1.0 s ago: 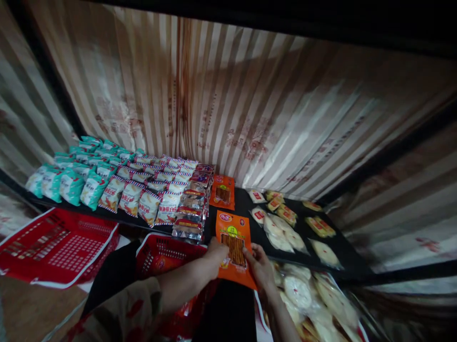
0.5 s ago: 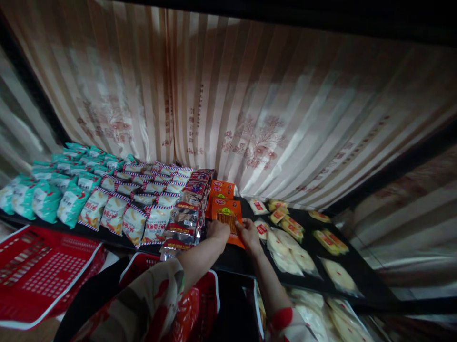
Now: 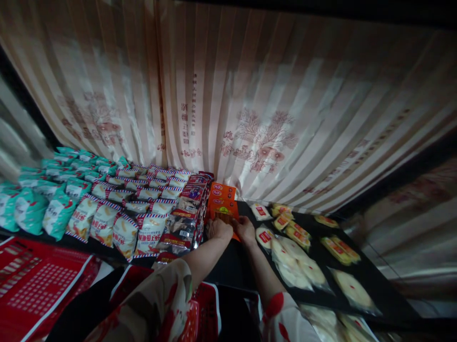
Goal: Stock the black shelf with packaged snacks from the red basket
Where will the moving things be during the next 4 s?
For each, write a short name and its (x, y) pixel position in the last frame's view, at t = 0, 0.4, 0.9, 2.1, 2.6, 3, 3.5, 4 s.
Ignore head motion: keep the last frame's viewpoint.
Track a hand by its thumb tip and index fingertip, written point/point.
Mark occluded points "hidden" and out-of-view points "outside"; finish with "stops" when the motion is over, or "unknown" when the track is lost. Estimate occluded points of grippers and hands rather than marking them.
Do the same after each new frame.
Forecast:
left hand: (228, 224)/(222, 224) (228, 226)/(219, 217) (229, 239)/(222, 222) unknown
right hand: (234, 219)/(235, 219) (231, 215)/(234, 216) (231, 217)/(233, 213) (214, 210)/(217, 202) stops

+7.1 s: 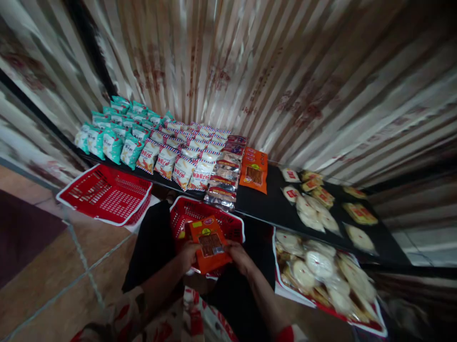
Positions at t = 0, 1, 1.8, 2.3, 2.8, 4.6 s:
orange snack packet: (210, 244) (258, 263) (267, 229) (265, 218) (263, 186) (256, 178)
right hand: (220, 245)/(218, 245) (263, 276)/(249, 269) (264, 246)/(260, 233) (281, 219)/(283, 213) (275, 187)/(275, 181) (269, 183)/(269, 178)

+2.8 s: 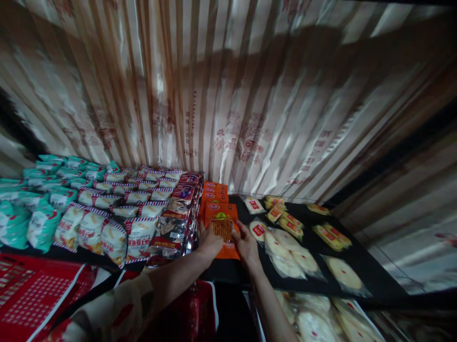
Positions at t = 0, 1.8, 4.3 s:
orange snack packet: (222, 229) (214, 219) (213, 220)
left hand: (222, 239)/(218, 223) (222, 228)/(220, 224) (154, 324)/(160, 338)
right hand: (232, 229)/(233, 219) (226, 224)/(226, 216) (158, 335)/(150, 335)

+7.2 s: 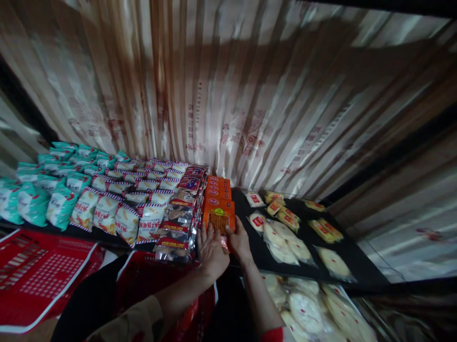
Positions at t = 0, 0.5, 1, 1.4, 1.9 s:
right hand: (229, 226)/(235, 215) (227, 223)/(234, 214) (227, 225)/(229, 220) (215, 213)/(216, 204) (214, 209)/(216, 202)

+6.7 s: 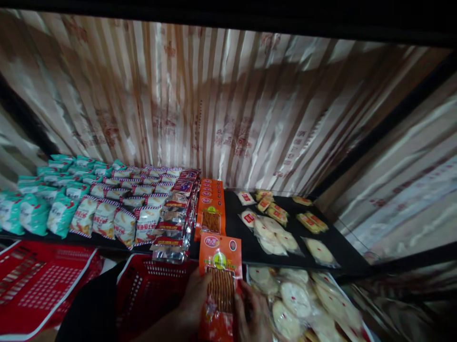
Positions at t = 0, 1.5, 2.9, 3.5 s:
orange snack packet: (220, 288) (211, 231) stops
right hand: (239, 294)/(240, 283) (224, 233)/(224, 226) (206, 219)/(209, 209) (207, 219)/(209, 208)

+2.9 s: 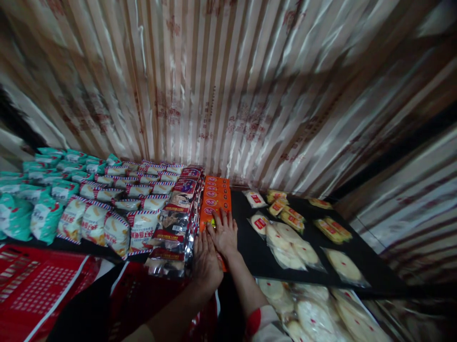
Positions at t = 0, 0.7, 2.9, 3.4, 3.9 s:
orange snack packet: hidden hidden hidden (167, 329) outside

